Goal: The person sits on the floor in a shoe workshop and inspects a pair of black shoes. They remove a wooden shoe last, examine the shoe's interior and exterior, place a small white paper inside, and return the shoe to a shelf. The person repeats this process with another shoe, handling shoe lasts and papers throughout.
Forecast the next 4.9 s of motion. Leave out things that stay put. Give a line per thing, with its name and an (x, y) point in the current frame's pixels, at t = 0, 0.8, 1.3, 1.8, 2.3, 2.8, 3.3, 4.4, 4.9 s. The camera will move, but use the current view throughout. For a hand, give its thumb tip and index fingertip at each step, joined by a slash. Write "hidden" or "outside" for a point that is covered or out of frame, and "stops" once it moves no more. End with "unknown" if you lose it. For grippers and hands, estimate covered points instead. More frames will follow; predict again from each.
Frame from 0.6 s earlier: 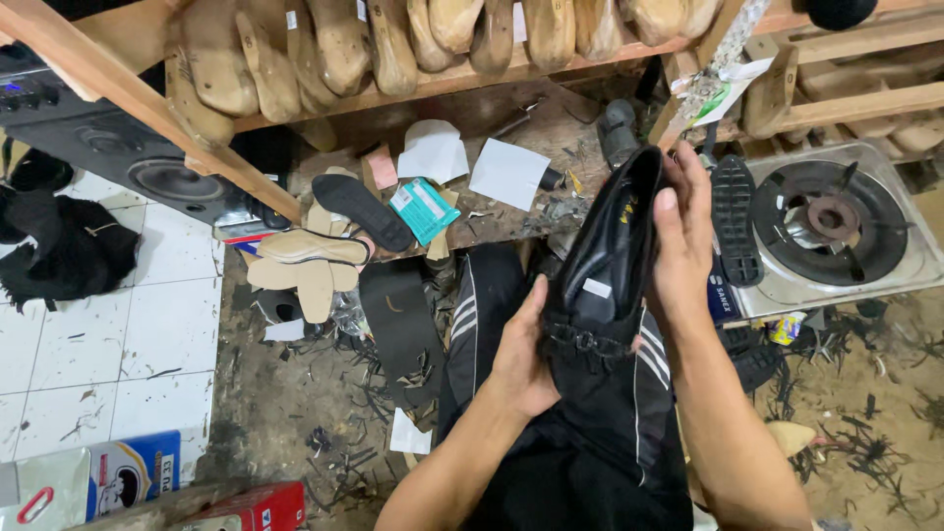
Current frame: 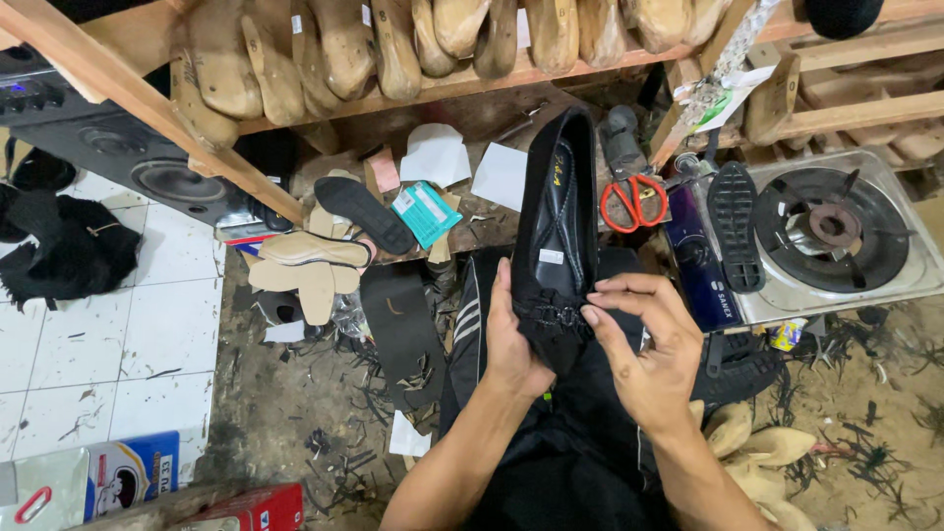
black flat shoe with buckle: (558, 243) (564, 247) (558, 244) (587, 298) (606, 360) (600, 354) (543, 284) (596, 247) outside
left hand: (502, 264)/(554, 258) (512, 273)/(541, 232) (533, 284)/(536, 238) (514, 295)/(572, 273) (552, 310)/(642, 340) (552, 310)/(637, 334) (495, 276)/(521, 243) (545, 286)/(543, 245) (513, 332)/(509, 297)
right hand: (591, 308)/(599, 290) (566, 315)/(568, 302) (596, 343)/(650, 283) (721, 295)/(723, 226) (698, 272)/(659, 211) (681, 275)/(644, 241) (584, 399)/(610, 328) (596, 373)/(616, 346) outside

